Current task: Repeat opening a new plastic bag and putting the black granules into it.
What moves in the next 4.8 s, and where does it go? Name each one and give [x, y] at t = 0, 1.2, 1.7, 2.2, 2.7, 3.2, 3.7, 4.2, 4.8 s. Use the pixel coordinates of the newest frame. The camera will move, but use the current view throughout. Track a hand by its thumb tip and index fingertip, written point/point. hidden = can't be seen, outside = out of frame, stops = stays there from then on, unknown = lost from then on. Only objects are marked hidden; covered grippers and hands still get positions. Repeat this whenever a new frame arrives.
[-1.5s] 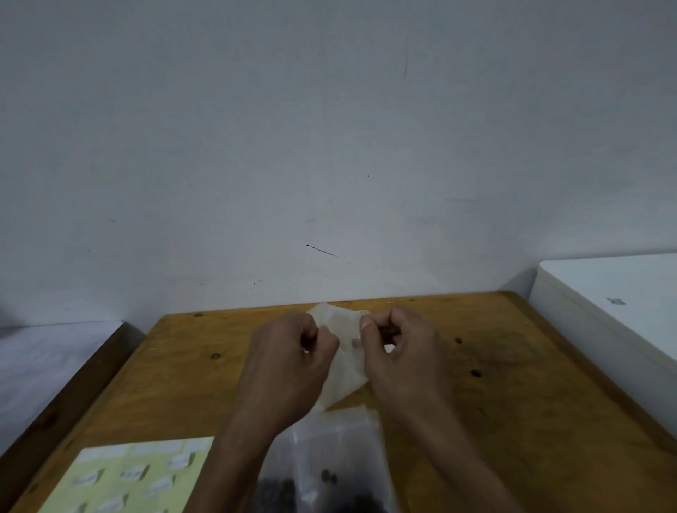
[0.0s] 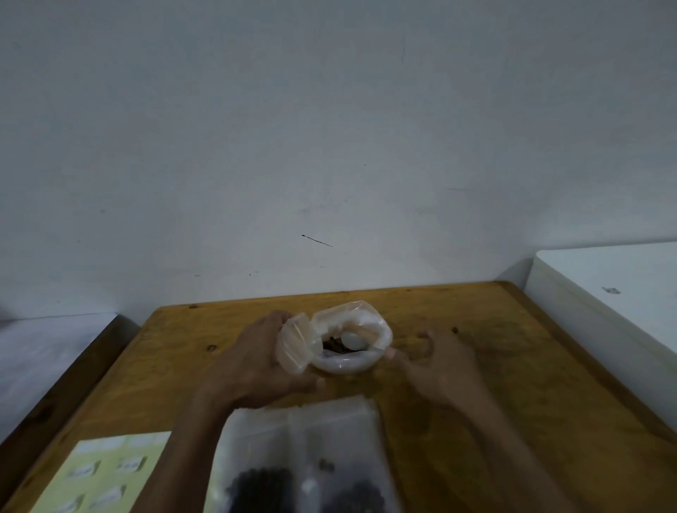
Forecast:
translucent zip bag for black granules: [291, 360] [315, 349] [304, 358] [301, 363] [297, 342] [303, 362] [309, 361] [308, 355] [311, 349]
metal spoon: [376, 348] [380, 362] [373, 359] [381, 340] [342, 316] [376, 351] [369, 351] [369, 364] [379, 368]
left hand: [325, 381]/[304, 318] [356, 370]/[345, 335] [328, 390]/[310, 327] [331, 393]/[306, 326] [337, 355]/[298, 314] [337, 396]/[306, 331] [344, 393]/[311, 336] [339, 386]/[320, 347] [348, 382]/[320, 317]
right hand: [385, 349]/[414, 329] [395, 356]/[381, 354] [390, 358]/[380, 353] [402, 339]/[391, 336] [362, 301]/[345, 311] [380, 350]/[371, 341] [377, 359]/[366, 348] [385, 363]/[367, 369] [387, 366]/[376, 363]

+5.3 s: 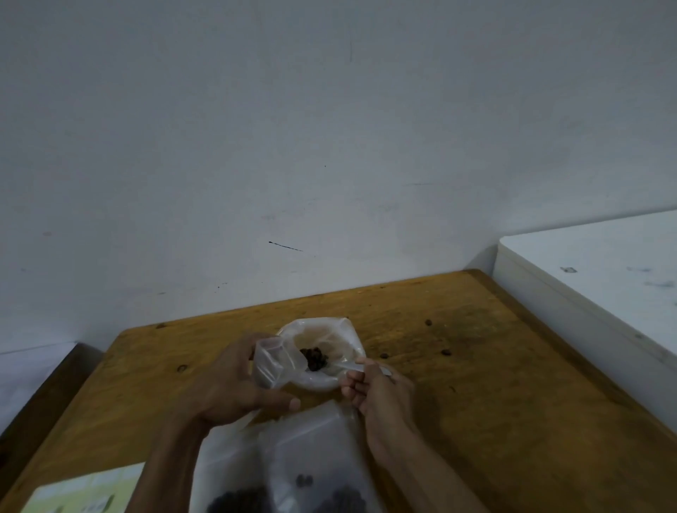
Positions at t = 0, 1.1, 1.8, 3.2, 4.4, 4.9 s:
translucent zip bag for black granules: [273, 372] [274, 378] [274, 372] [276, 358] [277, 361] [276, 367]
metal spoon: [347, 365] [341, 339] [338, 369] [357, 367] [354, 369] [353, 357]
rolled-down plastic supply bag: [320, 352] [320, 352] [320, 352] [320, 347] [323, 348] [317, 312]
left hand: [299, 408]/[281, 340] [306, 409]/[284, 356] [309, 401]/[278, 334] [312, 387]/[284, 319] [303, 400]/[290, 327] [303, 413]/[289, 332]
right hand: [362, 364]/[353, 360] [372, 327]/[357, 329] [341, 363]/[330, 363] [381, 364]/[365, 364] [371, 366]/[361, 359] [371, 362]/[366, 354]

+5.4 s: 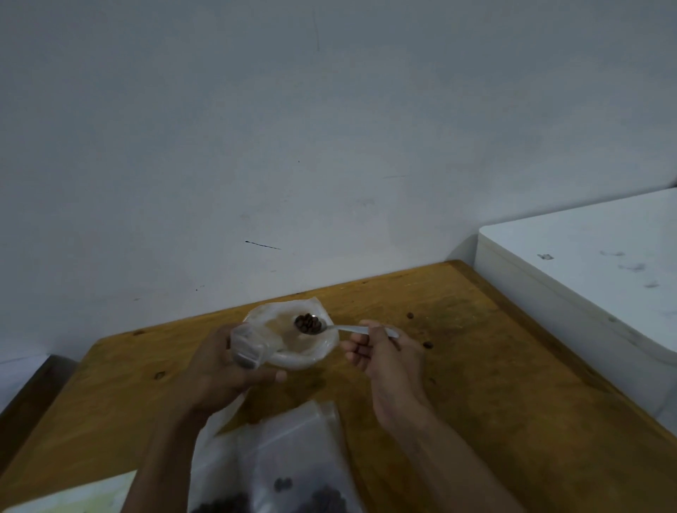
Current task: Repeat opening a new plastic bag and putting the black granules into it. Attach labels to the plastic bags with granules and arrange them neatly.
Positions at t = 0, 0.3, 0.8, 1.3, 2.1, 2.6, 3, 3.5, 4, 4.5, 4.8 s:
translucent zip bag for black granules: [245, 360] [251, 345] [249, 340] [247, 344] [265, 340] [270, 342] [263, 354] [235, 375] [247, 395] [262, 398] [267, 398]
metal spoon: [345, 328] [351, 308] [332, 282] [272, 297] [395, 319] [389, 322] hidden hidden hidden hidden hidden
left hand: [286, 383]/[268, 341] [294, 339]/[275, 322] [295, 330]/[249, 293] [291, 321]/[240, 289] [300, 322]/[255, 287] [306, 326]/[261, 283] [271, 333]/[280, 301] [211, 347]/[217, 324] [226, 347]/[236, 337] [218, 345]/[230, 346] [227, 342]/[235, 357]
right hand: [370, 324]/[357, 322] [376, 305]/[364, 301] [360, 275]/[345, 275] [278, 288]/[267, 286] [403, 325]/[402, 327] [388, 326]/[395, 327] [287, 303]/[288, 259] [260, 319]/[262, 298] [247, 335]/[247, 331] [274, 339]/[276, 331] [283, 334]/[288, 330]

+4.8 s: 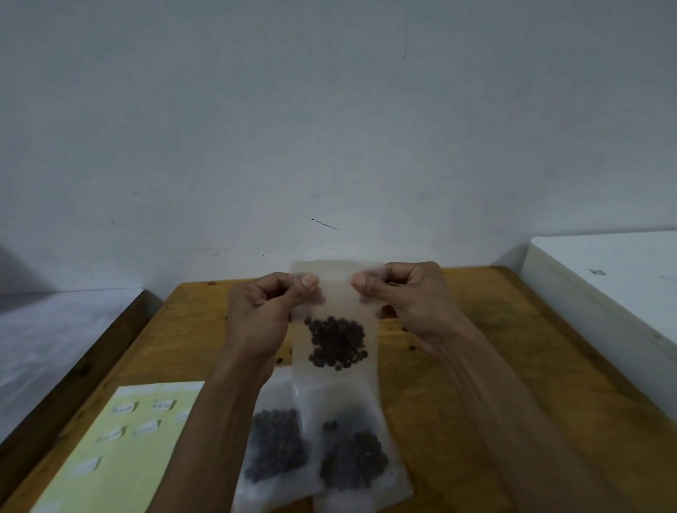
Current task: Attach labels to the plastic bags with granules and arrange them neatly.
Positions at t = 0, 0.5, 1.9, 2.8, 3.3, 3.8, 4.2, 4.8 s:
translucent zip bag for black granules: [336, 326] [271, 342] [60, 431] [144, 397] [148, 397] [146, 391] [171, 369] [206, 302]
small white label: hidden hidden [173, 411] [147, 377] [140, 370] [139, 363] [170, 339] [208, 286]
left hand: [314, 276]/[317, 290] [233, 299]/[255, 297] outside/[17, 391] [91, 350]/[116, 353] [97, 351]/[122, 354] [114, 362]/[119, 343] [154, 343]/[137, 325] [196, 296]/[172, 285]
right hand: [355, 279]/[356, 281] [287, 280]/[285, 284] [150, 407]/[170, 410] [134, 376]/[152, 371] [128, 361]/[144, 365] [117, 358]/[173, 312] [158, 341]/[177, 317] [211, 299]/[232, 274]

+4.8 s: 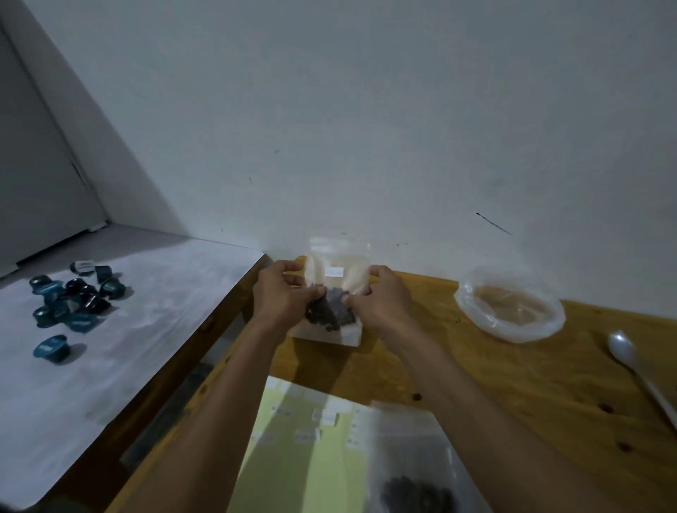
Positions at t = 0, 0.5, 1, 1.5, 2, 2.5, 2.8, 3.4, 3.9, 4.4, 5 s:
translucent zip bag with black granules: [415, 484] [415, 484] [419, 508] [408, 462] [305, 397] [153, 398] [129, 403] [252, 418] [295, 414] [316, 393] [387, 307]
small white label: [334, 272] [330, 288] stops
small white label: hidden hidden [228, 451] [228, 451] [230, 443] [231, 436] [219, 436] [225, 383] [282, 365] [301, 347] [394, 277]
left hand: [326, 285]/[301, 265] [320, 289]/[298, 272] [394, 426]/[358, 411] [373, 384]/[365, 392] [256, 343]/[275, 358] [90, 346]/[123, 352] [54, 354]/[94, 353] [202, 346]/[231, 366] [277, 355]/[285, 360] [310, 351]/[295, 327] [393, 306]/[365, 270]
right hand: [342, 294]/[367, 266] [340, 300]/[358, 282] [421, 447]/[435, 404] [429, 394]/[436, 390] [354, 352]/[357, 352] [237, 413]/[261, 423] [228, 418]/[250, 415] [234, 365]/[251, 373] [282, 357]/[292, 365] [306, 340]/[356, 296] [399, 295]/[423, 280]

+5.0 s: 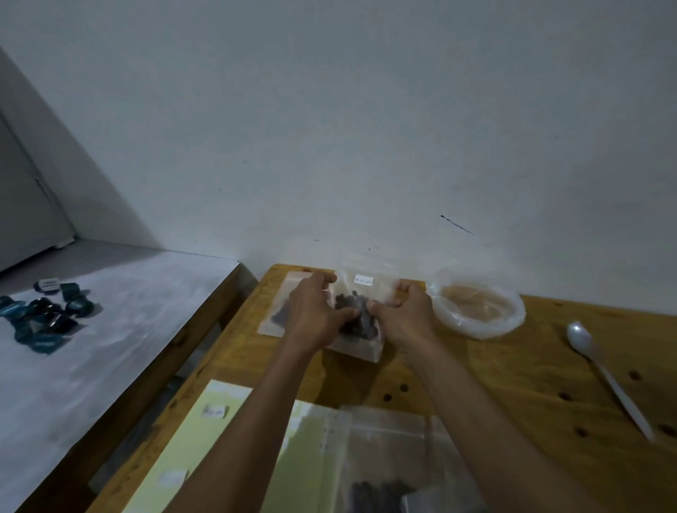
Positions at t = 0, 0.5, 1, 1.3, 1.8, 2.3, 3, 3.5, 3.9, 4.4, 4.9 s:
translucent zip bag with black granules: [444, 502] [444, 502] [444, 502] [444, 502] outside [379, 486] [207, 424] [216, 418] [241, 412] [305, 409] [317, 406]
small white label: [363, 280] [359, 296] stops
small white label: hidden hidden hidden hidden hidden hidden hidden [285, 423] [298, 376] [279, 380] [296, 369]
left hand: [362, 309]/[334, 275] [351, 311]/[342, 301] [375, 328]/[352, 301] [428, 424]/[394, 379] outside/[433, 506] [348, 465]/[374, 453] [153, 378]/[177, 379] [160, 371]/[186, 370] [188, 359]/[218, 361] [257, 347]/[284, 352] [275, 344]/[300, 347]
right hand: [367, 298]/[390, 283] [369, 308]/[383, 299] [387, 318]/[404, 298] [456, 413]/[471, 378] [480, 501]/[490, 449] [411, 422]/[407, 424] [283, 419]/[312, 428] [287, 415]/[302, 434] [301, 374]/[306, 375] [283, 367]/[299, 350] [300, 357]/[315, 333]

